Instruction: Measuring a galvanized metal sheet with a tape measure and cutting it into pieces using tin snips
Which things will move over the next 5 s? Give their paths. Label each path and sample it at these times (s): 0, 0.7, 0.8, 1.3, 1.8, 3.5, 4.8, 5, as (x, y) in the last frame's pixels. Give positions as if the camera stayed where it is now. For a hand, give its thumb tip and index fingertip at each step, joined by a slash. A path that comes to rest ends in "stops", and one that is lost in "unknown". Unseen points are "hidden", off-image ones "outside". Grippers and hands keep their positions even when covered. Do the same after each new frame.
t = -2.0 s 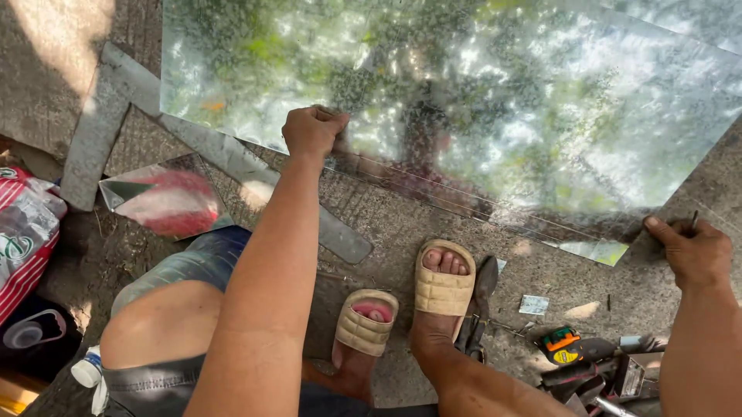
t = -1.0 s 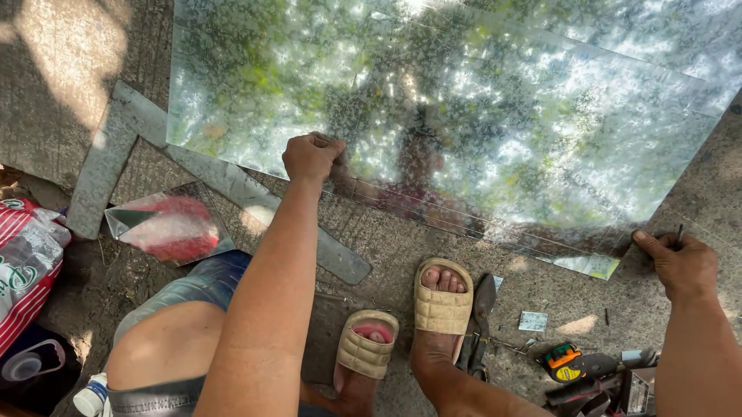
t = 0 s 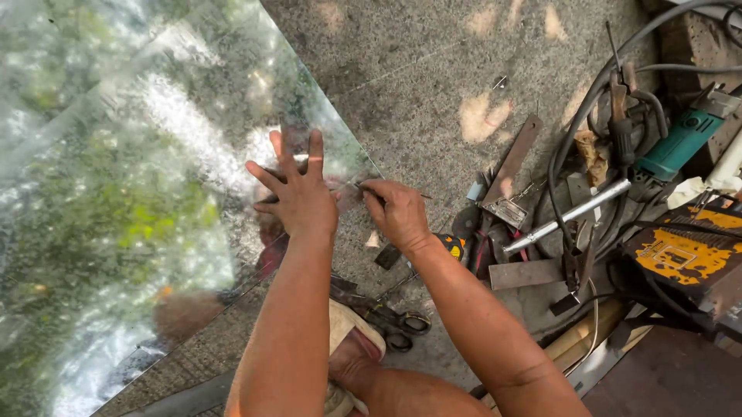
thin metal scriber: (388, 191) (380, 210) (380, 207) (364, 185) (372, 145) (297, 30) (162, 184) (235, 85)
left hand: (329, 194)/(316, 136) (337, 200)/(313, 143) (338, 201)/(314, 143) (337, 200)/(316, 142) (338, 162)/(315, 119) (274, 143)/(199, 110) (313, 158)/(290, 136) (290, 160)/(284, 118)
right hand: (366, 195)/(360, 186) (375, 217)/(377, 217) (376, 211)/(376, 207) (367, 183)/(369, 186) (372, 146)/(368, 137) (299, 39)/(298, 27) (153, 167)/(157, 169) (237, 94)/(228, 95)

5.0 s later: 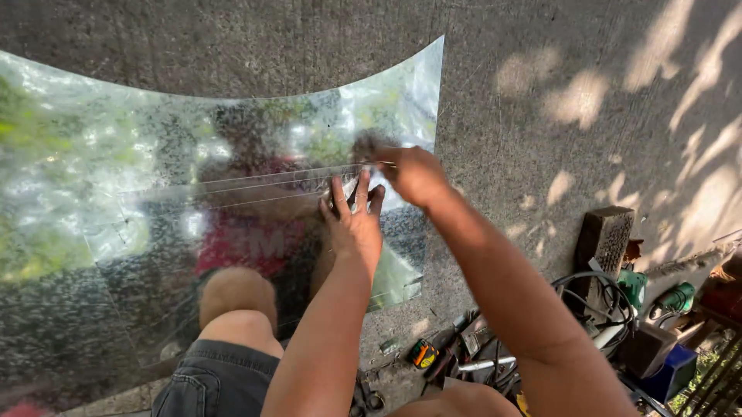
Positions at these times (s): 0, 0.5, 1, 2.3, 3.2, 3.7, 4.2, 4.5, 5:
thin metal scriber: (383, 163) (297, 147) (141, 177) (168, 301) (185, 176) (346, 197) (300, 227) (274, 245) (233, 272)
left hand: (367, 224)/(380, 195) (288, 203)/(244, 178) (254, 220)/(181, 190) (277, 239)/(231, 240) (254, 254)/(236, 231) (245, 259)/(249, 228) (242, 233)/(260, 198) (256, 244)/(275, 180) (240, 252)/(261, 188)
right hand: (381, 169)/(371, 164) (302, 163)/(297, 154) (151, 177)/(141, 175) (170, 287)/(184, 285) (186, 165)/(196, 165) (348, 201)/(351, 200) (303, 270)/(304, 272) (235, 280)/(234, 299) (228, 282)/(223, 291)

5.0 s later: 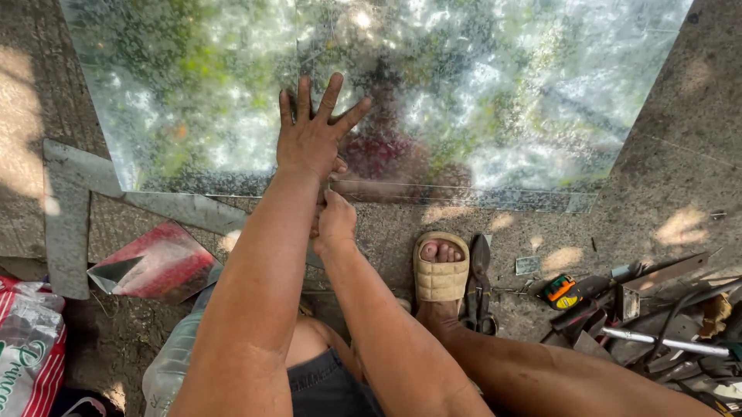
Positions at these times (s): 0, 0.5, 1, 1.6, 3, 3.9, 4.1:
large galvanized sheet with curved edge: (365, 64) (365, 64) (365, 64) (365, 64) (405, 42) (534, 77) (556, 77)
notched galvanized template sheet: (487, 104) (487, 104) (487, 104) (511, 106) outside (709, 240) (709, 240)
left hand: (336, 168)/(364, 101) (339, 170)/(360, 104) (353, 170)/(350, 97) (368, 143)/(359, 171) (286, 179)/(297, 190) (429, 192)/(437, 196) (458, 197)/(466, 203)
right hand: (324, 196)/(317, 204) (330, 219)/(323, 232) (619, 164)/(621, 174) (539, 226)/(514, 236) (621, 136)/(636, 138) (738, 219)/outside (516, 315)/(527, 306)

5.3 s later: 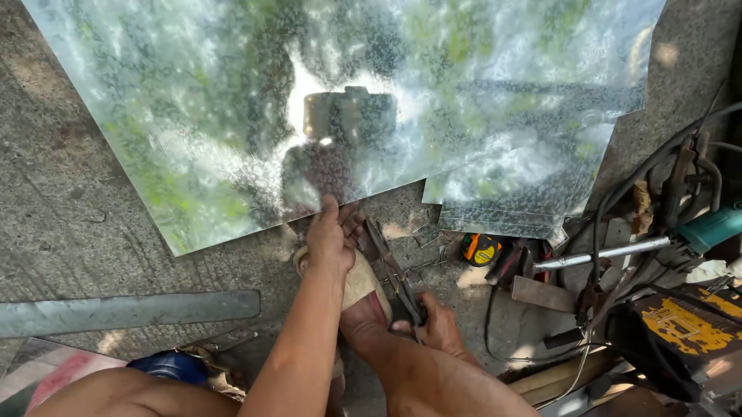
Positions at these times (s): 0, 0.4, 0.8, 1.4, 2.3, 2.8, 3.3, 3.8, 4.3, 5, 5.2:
large galvanized sheet with curved edge: (336, 81) (334, 84) (334, 73) (338, 69) (336, 102) (334, 101) (337, 80) (335, 83) (335, 72) (334, 92) (335, 89)
long dark tin snips: (394, 276) (388, 271) (381, 250) (377, 244) (383, 264) (379, 261) (376, 240) (378, 218) (371, 216) (377, 245) (373, 236)
left hand: (325, 200)/(335, 200) (325, 196)/(336, 198) (324, 193)/(336, 203) (321, 194)/(332, 204) (344, 216)/(345, 187) (344, 217)/(346, 187) (346, 216)/(348, 187) (352, 222)/(352, 189) (354, 229)/(355, 189) (360, 260)/(366, 223) (359, 259)/(367, 224)
right hand: (400, 330)/(415, 306) (393, 323)/(390, 293) (374, 294)/(375, 272) (378, 291)/(378, 271) (378, 308)/(378, 286) (379, 297)/(378, 283) (370, 280)/(374, 263) (372, 265)/(375, 250) (371, 256)/(374, 243) (365, 272)/(374, 261) (371, 270)/(375, 259)

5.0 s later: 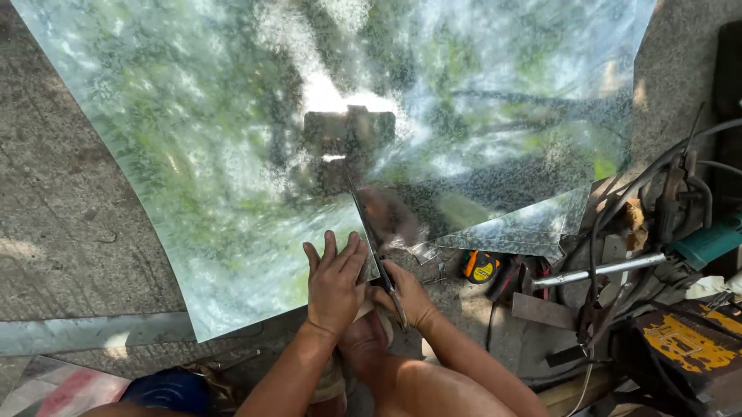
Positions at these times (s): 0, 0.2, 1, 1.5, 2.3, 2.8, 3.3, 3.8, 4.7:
large galvanized sheet with curved edge: (330, 116) (330, 114) (332, 110) (327, 126) (339, 142) (327, 140) (332, 145) (343, 148) (341, 157)
long dark tin snips: (378, 261) (374, 252) (369, 225) (377, 246) (368, 213) (356, 190) (357, 173) (357, 156) (327, 113)
left hand: (361, 275)/(366, 240) (361, 275)/(367, 240) (365, 283)/(369, 247) (374, 306)/(375, 273) (372, 317)/(376, 278) (372, 326)/(373, 282) (374, 330)/(374, 289) (366, 350)/(374, 302) (365, 366)/(356, 316)
right hand: (367, 288)/(375, 276) (373, 286)/(376, 274) (376, 260)/(377, 254) (377, 277)/(379, 259) (373, 255)/(370, 237) (362, 228)/(365, 214) (356, 206)/(362, 196) (359, 194)/(361, 184) (329, 154)/(332, 144)

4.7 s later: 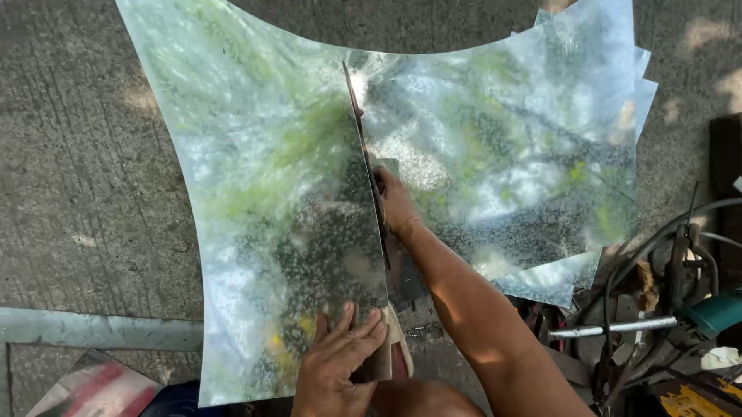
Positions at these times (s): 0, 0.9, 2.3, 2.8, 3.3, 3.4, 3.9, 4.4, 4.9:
large galvanized sheet with curved edge: (371, 185) (367, 170) (494, 168) (494, 168) (476, 151) (473, 153) (390, 135) (394, 123) (401, 128)
long dark tin snips: (364, 145) (358, 130) (391, 246) (432, 252) (452, 262) (455, 265) (431, 289) (409, 309) (405, 295)
galvanized sheet piece with curved end: hidden (257, 191) hidden hidden (183, 178) stops
left hand: (388, 381)/(383, 330) (383, 360)/(377, 328) unknown
right hand: (362, 181)/(365, 173) (355, 164)/(356, 160) (385, 295)/(390, 280) (420, 296)/(428, 285) (441, 301)/(447, 298) (445, 307)/(448, 303) (432, 335)/(440, 317) (414, 362)/(411, 338) (402, 343)/(399, 319)

